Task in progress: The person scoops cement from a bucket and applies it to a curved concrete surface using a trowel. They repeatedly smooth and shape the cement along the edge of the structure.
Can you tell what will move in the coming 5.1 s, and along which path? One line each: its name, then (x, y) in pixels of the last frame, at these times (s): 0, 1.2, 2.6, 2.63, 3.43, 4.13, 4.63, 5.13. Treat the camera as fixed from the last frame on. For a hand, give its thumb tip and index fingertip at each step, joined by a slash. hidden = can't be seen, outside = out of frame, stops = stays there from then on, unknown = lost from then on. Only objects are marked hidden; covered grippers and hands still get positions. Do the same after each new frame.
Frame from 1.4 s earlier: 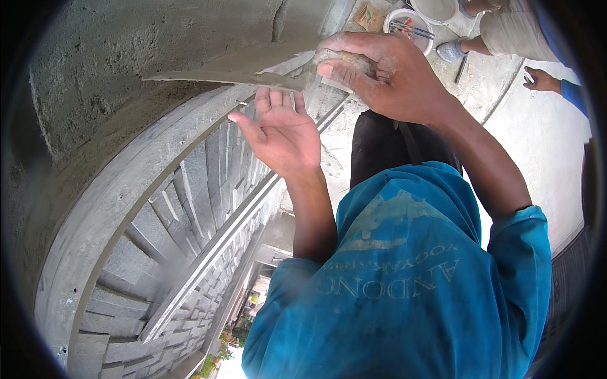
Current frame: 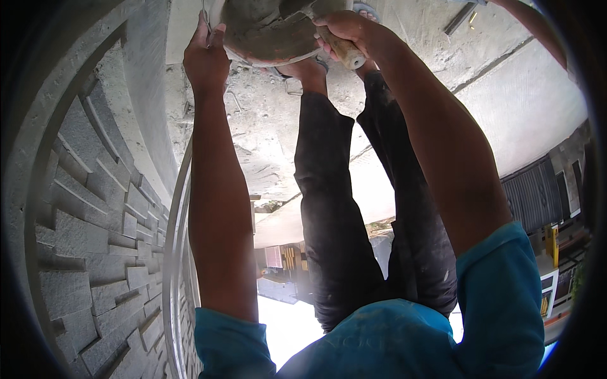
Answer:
wooden-handled cement trowel: (311, 21) (322, 42) hidden hidden hidden hidden hidden hidden
left hand: (220, 26)/(202, 15) (186, 62)/(182, 55) unknown
right hand: (313, 20)/(315, 36) (374, 78)/(363, 66) unknown

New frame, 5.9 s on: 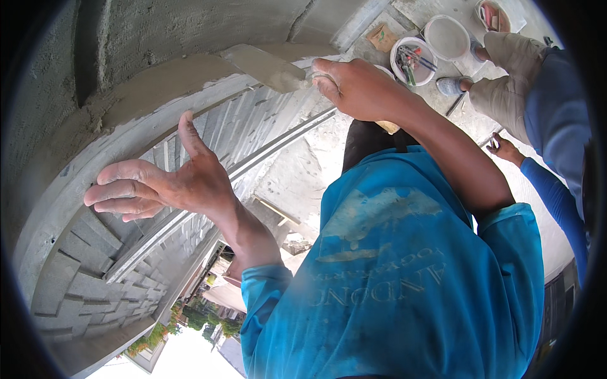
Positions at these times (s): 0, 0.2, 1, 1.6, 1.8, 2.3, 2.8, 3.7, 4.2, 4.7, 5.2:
wooden-handled cement trowel: (283, 76) (312, 72) (204, 113) (297, 68) (281, 77) (234, 103) (263, 84) (151, 175) (267, 83) (191, 133) (280, 75)
left hand: (187, 112)/(98, 167) (186, 112)/(98, 165) (187, 113)/(102, 158) (190, 110)/(103, 159) (187, 118)/(99, 174) (191, 116)/(96, 177) (189, 117)/(97, 175) (194, 115)/(106, 172) (187, 121)/(101, 178) stops
right hand: (319, 82)/(317, 68) (341, 77)/(338, 72) (261, 106)/(267, 117) (343, 75)/(331, 83) (325, 85)/(321, 97) (279, 103)/(284, 104) (304, 83)/(302, 94) (243, 140)/(249, 143) (307, 86)/(312, 98) (260, 126)/(267, 127) (316, 77)/(315, 93)

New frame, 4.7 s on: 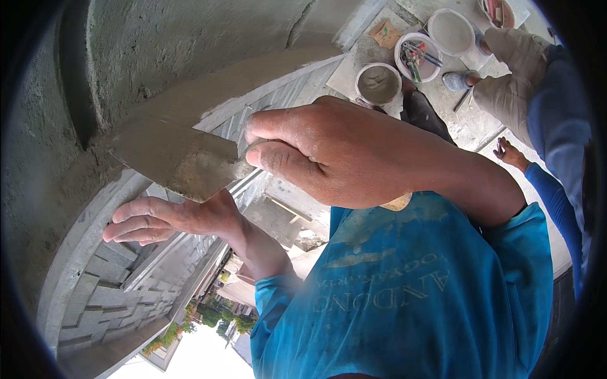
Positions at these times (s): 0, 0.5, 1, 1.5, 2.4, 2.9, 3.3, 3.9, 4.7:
wooden-handled cement trowel: (194, 163) (282, 87) (185, 189) (293, 74) (321, 75) (276, 94) (175, 166) (430, 124) (378, 92)
right hand: (260, 156)/(269, 151) (319, 90)/(319, 103) (251, 168)/(274, 196) (324, 66)/(320, 58) (346, 73)/(344, 74) (306, 99)/(314, 104) (253, 184)/(270, 170) (437, 137)/(440, 139) (381, 104)/(384, 103)

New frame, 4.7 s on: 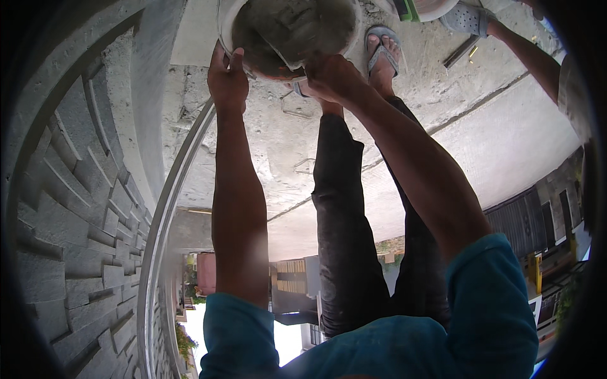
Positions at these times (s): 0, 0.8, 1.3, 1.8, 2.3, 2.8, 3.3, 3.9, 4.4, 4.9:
wooden-handled cement trowel: (292, 43) (377, 362) hidden hidden hidden hidden hidden hidden hidden hidden
white bucket of wet cement: (289, 28) (300, 60) stops
left hand: (241, 50)/(230, 38) (222, 223)/(208, 185) unknown
right hand: (303, 70)/(307, 65) (424, 345)/(416, 329) unknown

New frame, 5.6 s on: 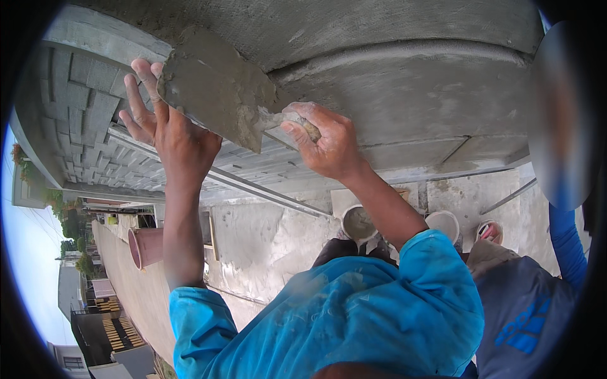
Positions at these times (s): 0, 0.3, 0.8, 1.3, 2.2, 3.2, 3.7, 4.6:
wooden-handled cement trowel: (228, 99) (254, 70) (270, 81) (284, 95) (314, 150) (309, 153) (290, 145) (284, 140)
right hand: (286, 126)/(291, 110) (295, 90)/(297, 81) (305, 102)/(307, 93) (314, 116)/(313, 108) (337, 187)/(343, 175) (325, 187)/(337, 183) (303, 174)/(316, 175) (317, 170)/(318, 173)

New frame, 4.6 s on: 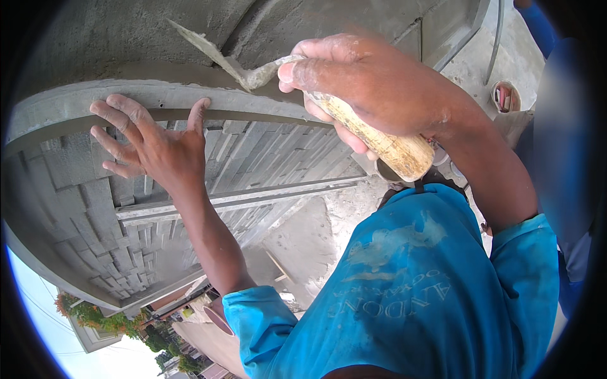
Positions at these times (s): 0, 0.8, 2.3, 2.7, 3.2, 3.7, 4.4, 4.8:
wooden-handled cement trowel: (249, 79) (209, 94) (196, 82) (234, 93) (273, 97) (381, 122) (425, 190) (409, 192)
left hand: (212, 99)/(121, 88) (213, 99)/(118, 87) (210, 113)/(112, 104) (207, 115)/(112, 99) (201, 111)/(106, 99) (208, 95)/(120, 88) (368, 204)/(367, 197) (379, 164)/(367, 158)
right hand: (292, 75)/(304, 94) (241, 89)/(255, 117) (250, 64)/(249, 59) (278, 81)/(278, 77) (303, 94)/(303, 90) (397, 132)/(396, 133) (426, 212)/(429, 209) (413, 206)/(417, 203)

